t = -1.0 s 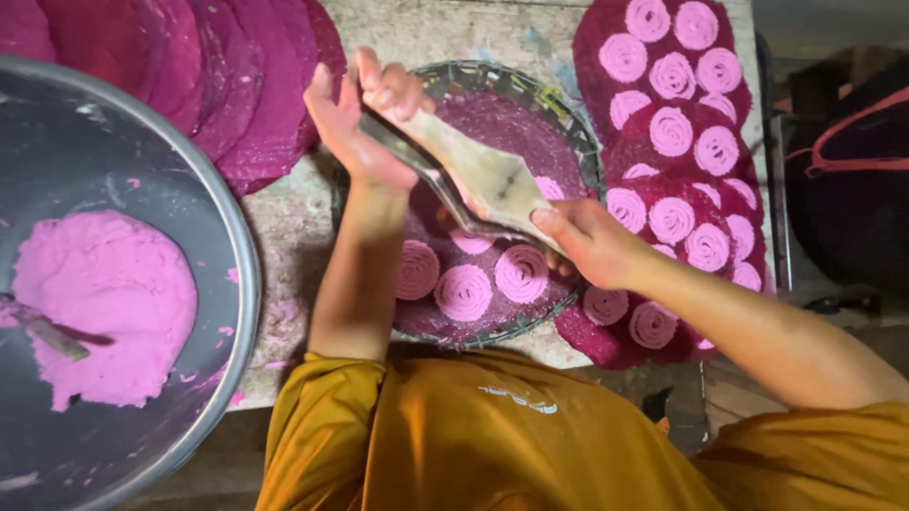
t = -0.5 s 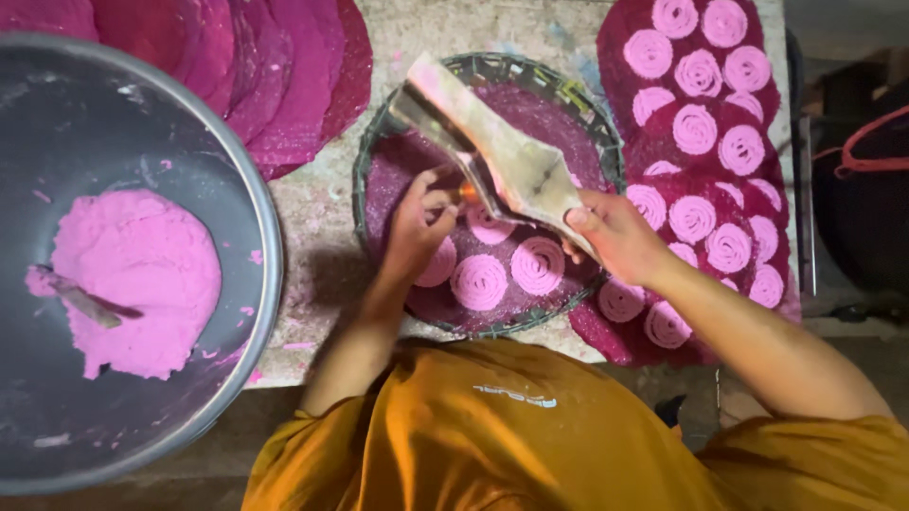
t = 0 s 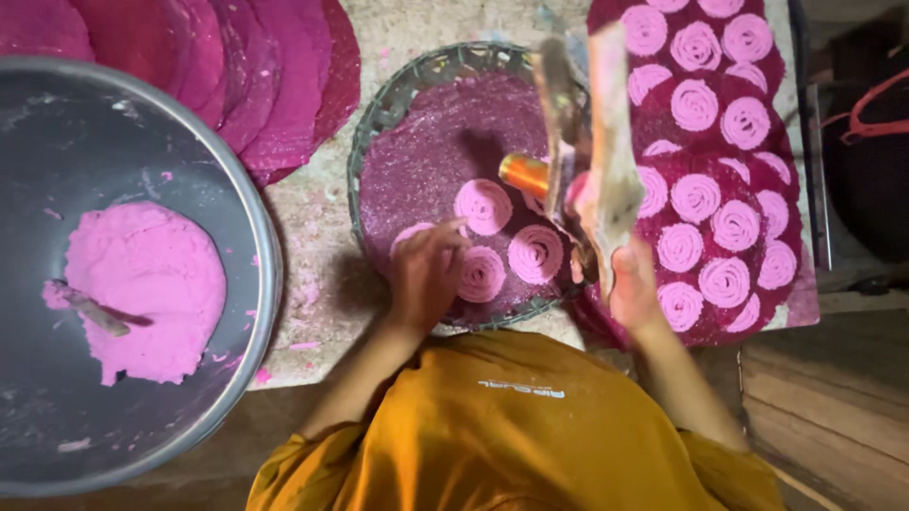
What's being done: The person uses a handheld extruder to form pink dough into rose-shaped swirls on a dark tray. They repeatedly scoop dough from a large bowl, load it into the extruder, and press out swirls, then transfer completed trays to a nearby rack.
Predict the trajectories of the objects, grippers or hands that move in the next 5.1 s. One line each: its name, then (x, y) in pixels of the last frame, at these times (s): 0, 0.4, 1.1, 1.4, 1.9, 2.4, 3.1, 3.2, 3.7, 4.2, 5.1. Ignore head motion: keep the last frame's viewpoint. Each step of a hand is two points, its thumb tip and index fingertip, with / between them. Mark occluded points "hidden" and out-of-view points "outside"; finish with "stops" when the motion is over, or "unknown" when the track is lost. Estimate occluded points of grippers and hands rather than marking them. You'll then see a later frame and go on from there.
wooden dough extruder with orange nozzle: (589, 177) (635, 220) (660, 232) (669, 222) (550, 177) (467, 212) (467, 206) (442, 211) (447, 202) (462, 187) (512, 248)
round dark woven tray with purple liner: (476, 185) (476, 185) (476, 185) (476, 185) (498, 192) stops
left hand: (463, 243)/(463, 234) (494, 236)/(497, 218) (509, 241)/(500, 219) (387, 177)/(342, 146) (409, 225)/(356, 190) (327, 153)/(367, 176) (299, 154)/(354, 174) (273, 152)/(332, 172) (279, 140)/(333, 161) (306, 124)/(354, 145) (456, 297)/(462, 260)
right hand: (629, 254)/(580, 228) (656, 294)/(611, 258) (672, 302)/(624, 265) (682, 290)/(620, 261) (606, 220)/(564, 245) (528, 228)/(536, 238) (524, 219)/(529, 217) (506, 225)/(508, 222) (505, 215)/(508, 211) (519, 199)/(525, 205) (586, 272)/(563, 278)

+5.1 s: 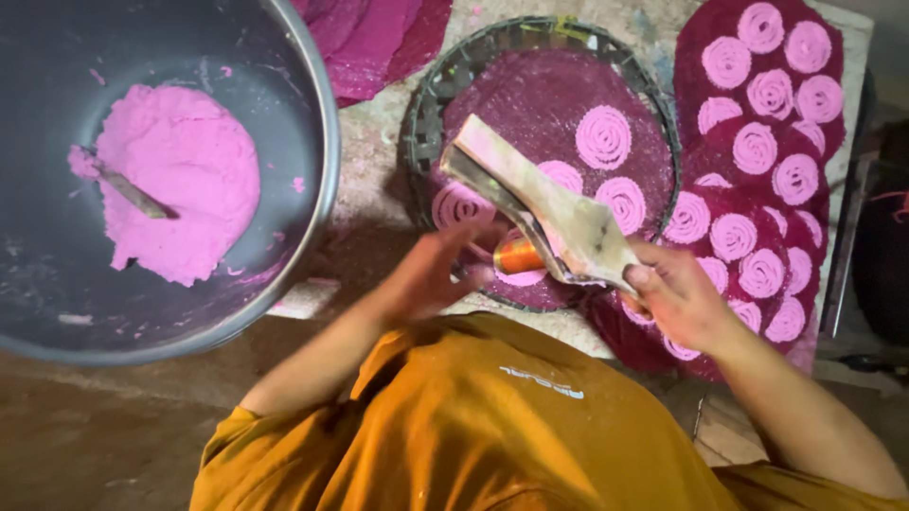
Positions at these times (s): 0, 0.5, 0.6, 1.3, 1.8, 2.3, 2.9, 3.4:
wooden dough extruder with orange nozzle: (557, 227) (637, 178) (641, 184) (666, 205) (671, 213) (676, 216) (670, 214) (86, 479)
left hand: (490, 265)/(504, 228) (528, 222)/(532, 214) (520, 198)/(525, 190) (491, 176)/(489, 166) (471, 171)/(473, 164) (454, 157)/(454, 150) (190, 215)/(152, 149) (117, 412)/(145, 396)
right hand: (633, 265)/(602, 269) (686, 248)/(632, 247) (688, 251)/(631, 252) (678, 273)/(627, 270) (681, 279)/(628, 275) (685, 281)/(632, 276) (641, 280)/(616, 267) outside/(56, 430)

